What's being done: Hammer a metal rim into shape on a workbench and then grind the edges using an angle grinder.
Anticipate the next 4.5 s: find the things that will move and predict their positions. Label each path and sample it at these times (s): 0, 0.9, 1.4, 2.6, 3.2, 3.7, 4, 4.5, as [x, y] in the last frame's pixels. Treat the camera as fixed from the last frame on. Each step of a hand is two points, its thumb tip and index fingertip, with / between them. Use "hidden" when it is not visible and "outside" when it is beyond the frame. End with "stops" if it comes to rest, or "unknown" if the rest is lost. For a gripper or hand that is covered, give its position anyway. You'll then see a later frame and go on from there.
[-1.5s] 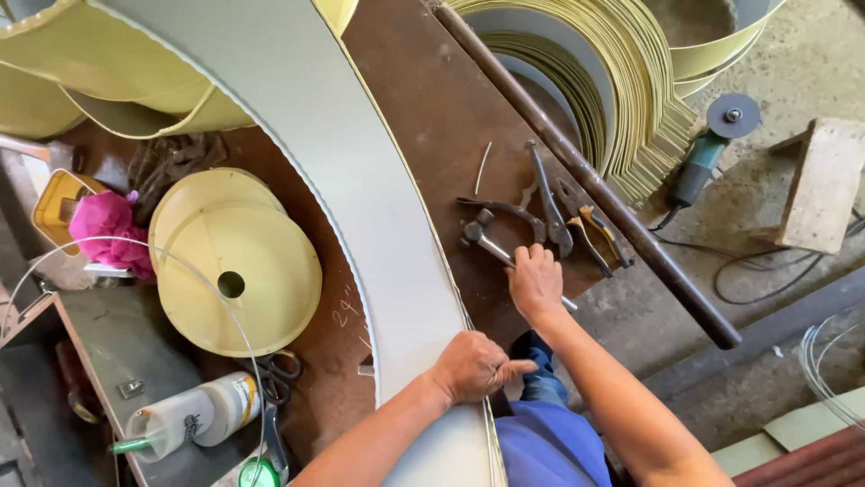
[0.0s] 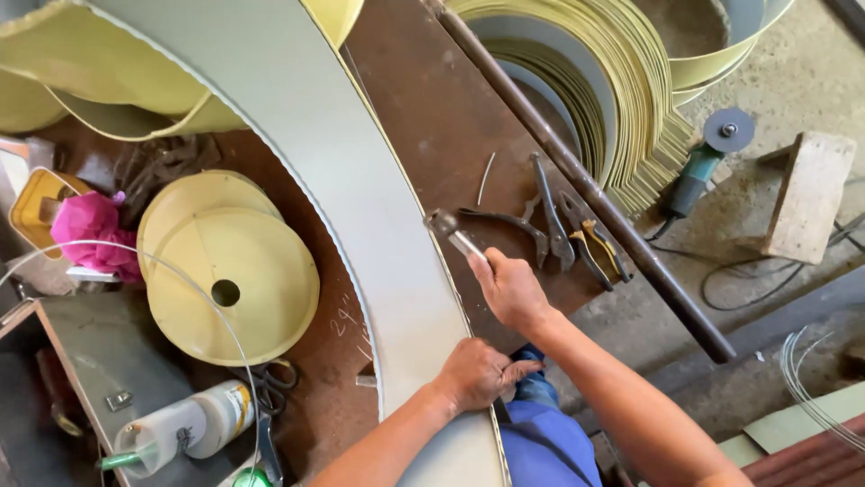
ball-peen hammer with steel handle: [464, 245] [481, 253] [467, 247] [464, 252] [457, 260] [473, 253] [459, 260] [469, 260]
left hand: [537, 369]/[500, 385] [535, 364]/[499, 375] [531, 366]/[493, 376] [527, 358]/[509, 354] [522, 361]/[508, 361] [522, 354]/[510, 354] [521, 357]/[508, 360] [520, 351]/[495, 358]
right hand: [475, 259]/[490, 277] [492, 267]/[495, 290] [474, 258]/[492, 275] [469, 254]/[486, 272] [460, 264]/[480, 280] [478, 260]/[482, 286] [460, 264]/[477, 282] [474, 264]/[490, 282]

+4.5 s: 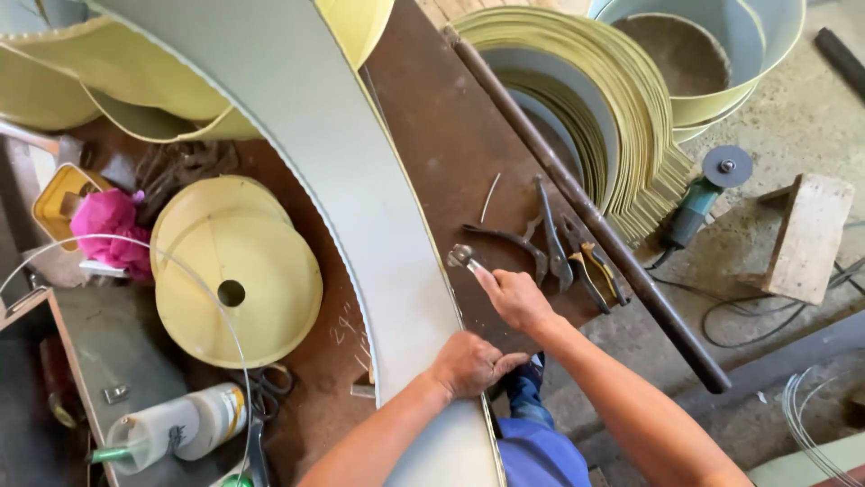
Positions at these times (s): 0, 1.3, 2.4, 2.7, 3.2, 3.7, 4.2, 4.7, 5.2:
left hand: [522, 360]/[496, 366] [523, 377]/[484, 388] [520, 371]/[507, 369] [519, 363]/[486, 370] [516, 362]/[488, 365] [517, 360]/[504, 360] [523, 392]/[488, 394] [523, 387]/[482, 391] [519, 377]/[484, 380]
right hand: [480, 271]/[494, 291] [475, 265]/[486, 292] [475, 272]/[486, 292] [497, 263]/[501, 295] [485, 268]/[494, 292] [474, 263]/[483, 283] [478, 262]/[486, 291] [479, 278]/[490, 299] [476, 274]/[491, 294]

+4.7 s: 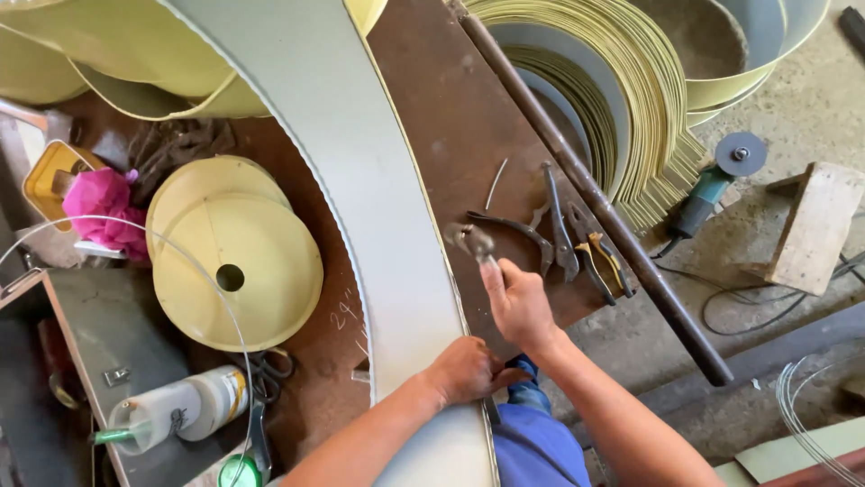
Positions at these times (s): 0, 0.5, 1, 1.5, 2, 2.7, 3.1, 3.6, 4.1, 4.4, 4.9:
ball-peen hammer with steel handle: [485, 260] [479, 264] [507, 268] [471, 267] [471, 272] [477, 269] [465, 264] [476, 270] [489, 270] [478, 271] [469, 279]
left hand: [524, 382]/[482, 386] [520, 372]/[484, 374] [517, 368]/[479, 372] [516, 367]/[501, 365] [518, 371]/[480, 373] [524, 385]/[481, 387] [526, 379]/[516, 365] [518, 373]/[491, 375] [521, 370]/[504, 370] [520, 368]/[504, 370] [528, 386]/[496, 384]
right hand: [481, 272]/[493, 293] [479, 269]/[493, 288] [502, 290]/[503, 306] [473, 271]/[489, 293] [470, 277]/[488, 293] [476, 275]/[490, 292] [460, 271]/[484, 283] [474, 275]/[494, 289] [476, 275]/[493, 289] [471, 281]/[490, 291] [466, 291]/[490, 300]

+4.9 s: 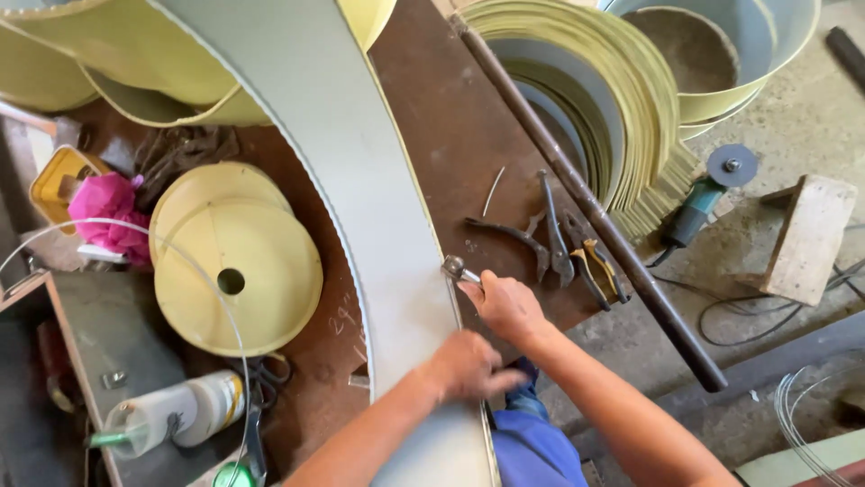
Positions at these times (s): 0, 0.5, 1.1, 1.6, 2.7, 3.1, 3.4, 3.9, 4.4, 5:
ball-peen hammer with steel handle: [468, 276] [475, 275] [470, 278] [494, 261] [484, 259] [474, 259] [468, 263] [471, 274] [500, 250] [471, 260]
left hand: [525, 382]/[494, 380] [521, 380]/[489, 380] [517, 374]/[482, 381] [515, 369]/[483, 375] [517, 379]/[479, 381] [516, 371]/[503, 366] [512, 370]/[511, 358] [512, 367]/[482, 375] [509, 364]/[482, 374] [507, 361]/[493, 366]
right hand: [464, 288]/[489, 296] [482, 269]/[489, 287] [479, 270]/[486, 284] [489, 265]/[493, 284] [486, 259]/[489, 279] [471, 264]/[483, 279] [465, 266]/[477, 277] [476, 278]/[486, 294] [500, 259]/[496, 285] [466, 264]/[483, 275]

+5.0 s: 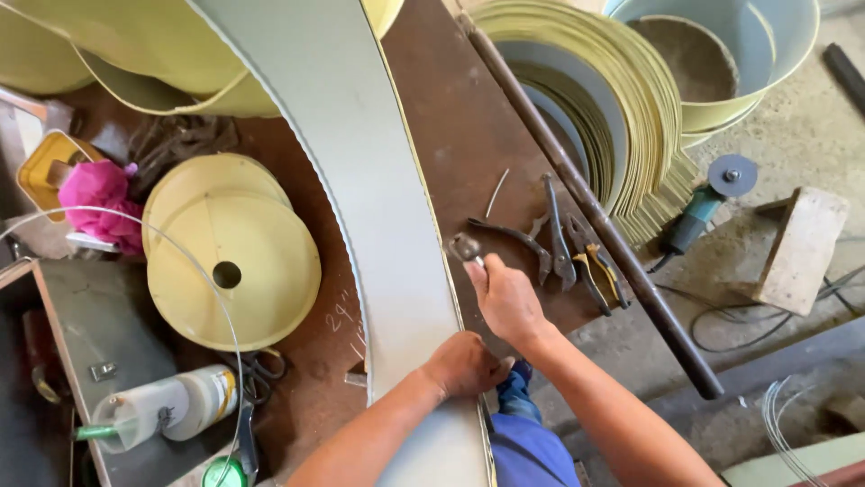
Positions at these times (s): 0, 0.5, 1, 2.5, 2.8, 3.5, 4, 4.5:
ball-peen hammer with steel handle: [476, 262] [471, 274] [510, 249] [489, 265] [475, 264] [485, 250] [474, 265] [499, 278]
left hand: [509, 365]/[494, 370] [512, 362]/[490, 363] [522, 373]/[488, 374] [516, 363]/[484, 372] [516, 365]/[508, 364] [512, 365]/[497, 367] [521, 372]/[520, 365] [524, 392]/[484, 388]
right hand: [472, 266]/[487, 278] [465, 277]/[484, 288] [509, 257]/[504, 283] [491, 261]/[491, 288] [474, 262]/[482, 276] [478, 253]/[490, 264] [469, 266]/[485, 277] [493, 286]/[487, 289]

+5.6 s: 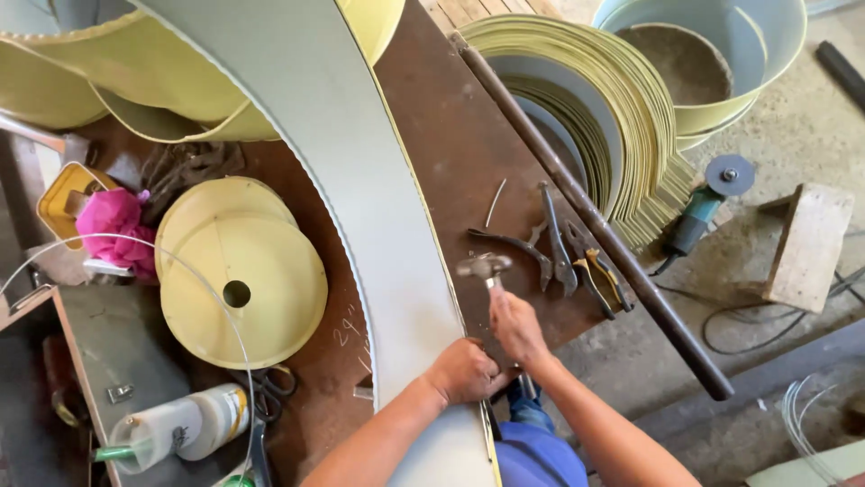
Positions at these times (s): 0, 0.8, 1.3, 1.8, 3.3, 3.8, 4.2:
ball-peen hammer with steel handle: [493, 283] [473, 291] [484, 278] [472, 293] [473, 277] [476, 281] [477, 266]
right hand: [501, 290]/[499, 321] [482, 289]/[495, 306] [481, 289]/[495, 300] [469, 299]/[493, 311] [478, 283]/[487, 302] [477, 291]/[491, 309] [477, 280]/[486, 298]

